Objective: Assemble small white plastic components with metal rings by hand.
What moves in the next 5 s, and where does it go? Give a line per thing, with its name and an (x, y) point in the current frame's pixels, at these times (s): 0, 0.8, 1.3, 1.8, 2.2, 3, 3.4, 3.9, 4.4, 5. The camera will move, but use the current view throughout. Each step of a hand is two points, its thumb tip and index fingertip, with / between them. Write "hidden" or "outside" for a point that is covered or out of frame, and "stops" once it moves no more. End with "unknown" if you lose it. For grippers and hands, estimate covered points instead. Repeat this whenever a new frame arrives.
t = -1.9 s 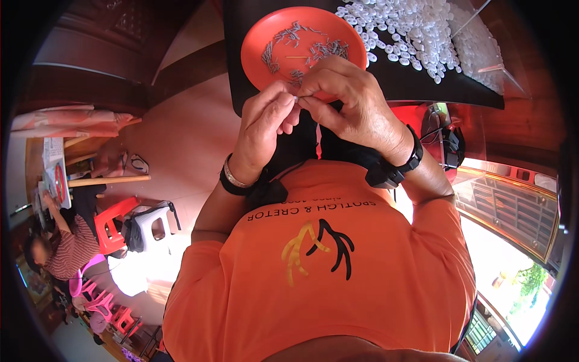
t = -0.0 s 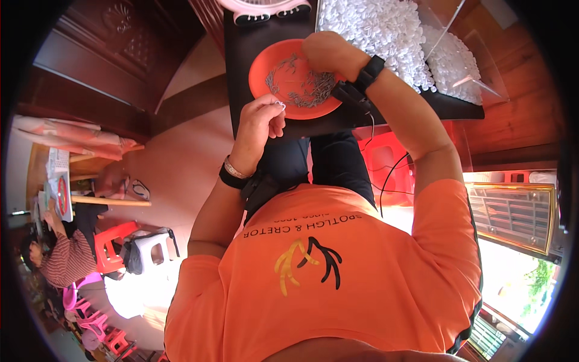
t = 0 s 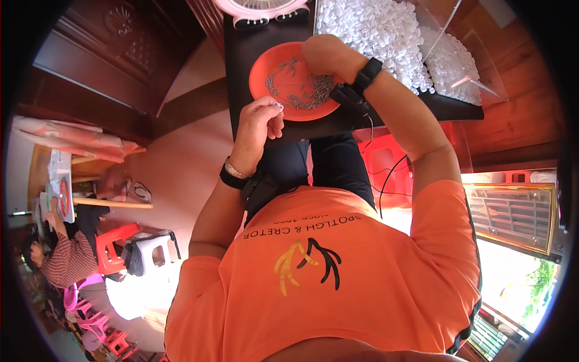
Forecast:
small white plastic ring piece: (280, 107) (263, 114) (268, 117) (279, 49) (321, 17) (328, 31) (329, 32) (321, 23) (323, 27) (324, 27)
left hand: (277, 107)/(281, 119) (257, 114)/(264, 121) (265, 117)/(272, 124) (270, 51)/(278, 64) (324, 19)/(327, 31) (327, 30)/(324, 41) (330, 35)/(325, 44) (320, 22)/(320, 36) stops
right hand: (314, 62)/(315, 60) (311, 68)/(314, 62) (313, 69)/(313, 65) (337, 32)/(345, 39) (357, 6)/(352, 10) (334, 27)/(333, 29) (334, 32)/(337, 34) (372, 36)/(373, 32) (362, 35)/(362, 31) (341, 24)/(333, 27)

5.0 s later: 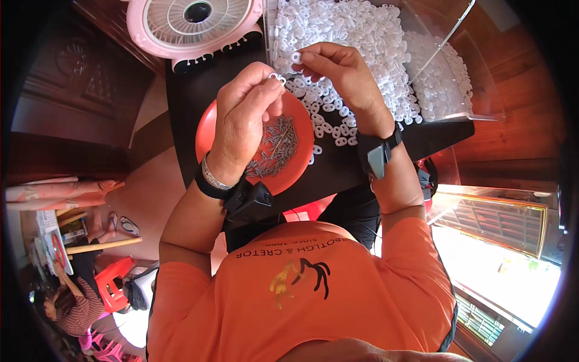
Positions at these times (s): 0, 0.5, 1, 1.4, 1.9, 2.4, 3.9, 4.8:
small white plastic ring piece: (278, 79) (270, 76) (267, 76) (265, 75) (269, 78) (275, 80) (235, 60) (245, 60)
white oval two-hole plastic cover: (297, 57) (277, 75) (277, 78) (277, 81) (281, 82) (285, 72) hidden hidden
small metal pin: hidden hidden (271, 67) (268, 66) (272, 68) hidden (235, 51) (246, 52)
left hand: (276, 78)/(279, 94) (260, 76)/(273, 86) (256, 75)/(269, 88) (255, 72)/(267, 87) (260, 73)/(270, 90) (267, 76)/(277, 90) (229, 63)/(239, 80) (242, 62)/(253, 78)
right hand: (304, 57)/(295, 60) (286, 74)/(274, 69) (283, 85)/(271, 71) (286, 90)/(272, 73) (286, 94)/(274, 78) (293, 73)/(291, 71) (274, 110)/(258, 102) (268, 99)/(259, 90)

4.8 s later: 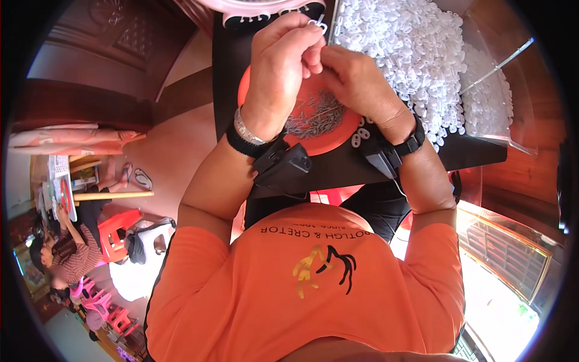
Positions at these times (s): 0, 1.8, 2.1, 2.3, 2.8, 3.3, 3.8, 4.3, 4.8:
small white plastic ring piece: (318, 26) (342, 55) (342, 55) (342, 55) (346, 58) (341, 54) (340, 56) (339, 59) (344, 59)
white oval two-hole plastic cover: hidden (351, 43) (351, 42) (351, 44) (352, 49) (344, 49) (344, 51) (343, 53) (347, 57)
left hand: (314, 27)/(322, 46) (343, 56)/(338, 73) unknown
right hand: (325, 72)/(316, 62) (362, 45)/(353, 37) (362, 45)/(353, 37) (362, 46)/(353, 38) (361, 48)/(347, 41) (354, 52)/(346, 41) (342, 68)/(344, 42) (335, 73)/(341, 44) (336, 69)/(340, 53)

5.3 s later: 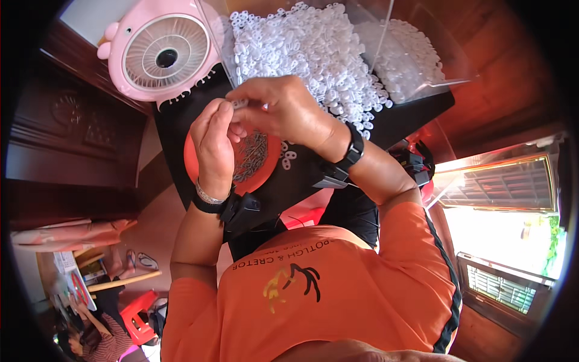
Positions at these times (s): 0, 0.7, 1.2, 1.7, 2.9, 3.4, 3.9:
small white plastic ring piece: hidden hidden hidden (250, 195) (231, 191) (236, 194) (238, 196)
left hand: (223, 102)/(239, 112) (207, 169)/(226, 175) (220, 194)/(235, 201) (241, 188)/(257, 196) (230, 191)/(234, 199) (232, 195)/(239, 203) (236, 198)/(243, 206)
right hand: (240, 108)/(239, 93) (321, 88)/(320, 80) (304, 89)/(304, 86) (259, 194)/(253, 189) (248, 111)/(252, 104) (252, 108)/(252, 104) (245, 109)/(244, 106)

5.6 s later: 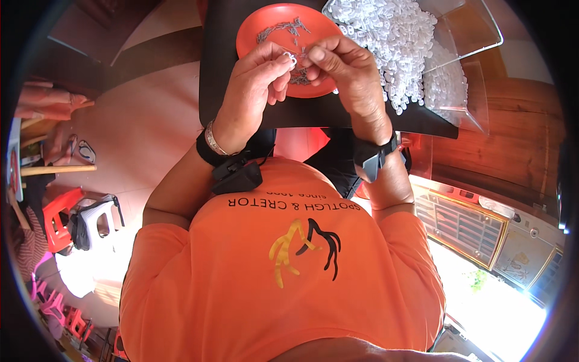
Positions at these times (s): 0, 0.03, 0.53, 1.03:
left hand: (287, 58)/(290, 70) (287, 56)/(291, 68) (293, 63)/(293, 77) (297, 68)/(293, 81)
right hand: (316, 50)/(310, 52) (313, 55)/(308, 57) (324, 53)/(316, 58) (311, 57)/(302, 66)

